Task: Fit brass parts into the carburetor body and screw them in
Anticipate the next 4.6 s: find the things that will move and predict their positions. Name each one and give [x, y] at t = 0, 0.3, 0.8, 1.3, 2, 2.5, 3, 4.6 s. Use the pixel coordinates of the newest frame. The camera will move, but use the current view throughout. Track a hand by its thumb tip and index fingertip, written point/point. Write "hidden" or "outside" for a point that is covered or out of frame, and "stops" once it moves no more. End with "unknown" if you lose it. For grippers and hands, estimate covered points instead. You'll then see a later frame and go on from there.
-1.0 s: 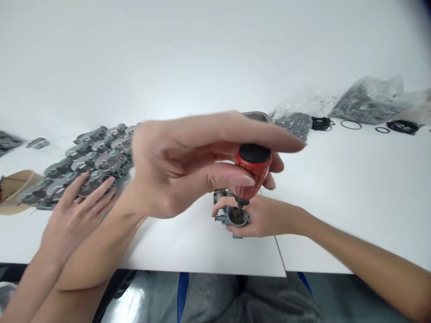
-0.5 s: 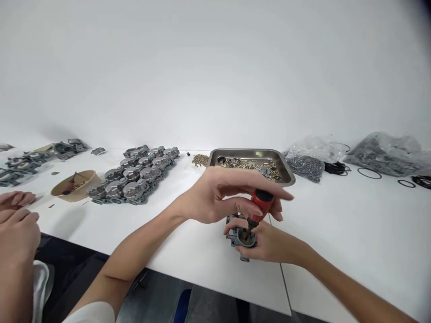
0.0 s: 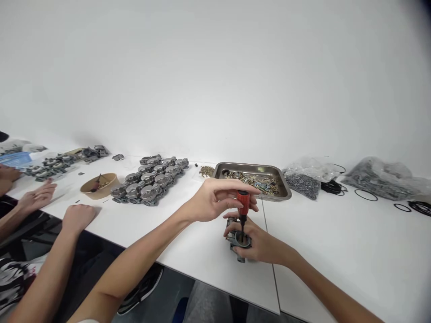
red-handled screwdriver: [243, 210] [244, 212] [250, 214] [249, 211] [256, 213] [251, 210] [229, 206] [197, 205]
gray metal carburetor body: [239, 240] [238, 240] [240, 240] [241, 239] [241, 239] [241, 240] [240, 240] outside
left hand: [247, 204]/[263, 192] [252, 207]/[257, 186] [239, 201]/[252, 188] [237, 200]/[253, 184] [248, 208]/[259, 194] [253, 209]/[255, 189] [222, 192]/[222, 179] [192, 202]/[188, 198]
right hand: [238, 251]/[227, 238] [238, 253]/[227, 238] [238, 254]/[227, 239] [238, 253]/[228, 240] [239, 252]/[229, 240] [239, 251]/[227, 239] [239, 252]/[226, 237] outside

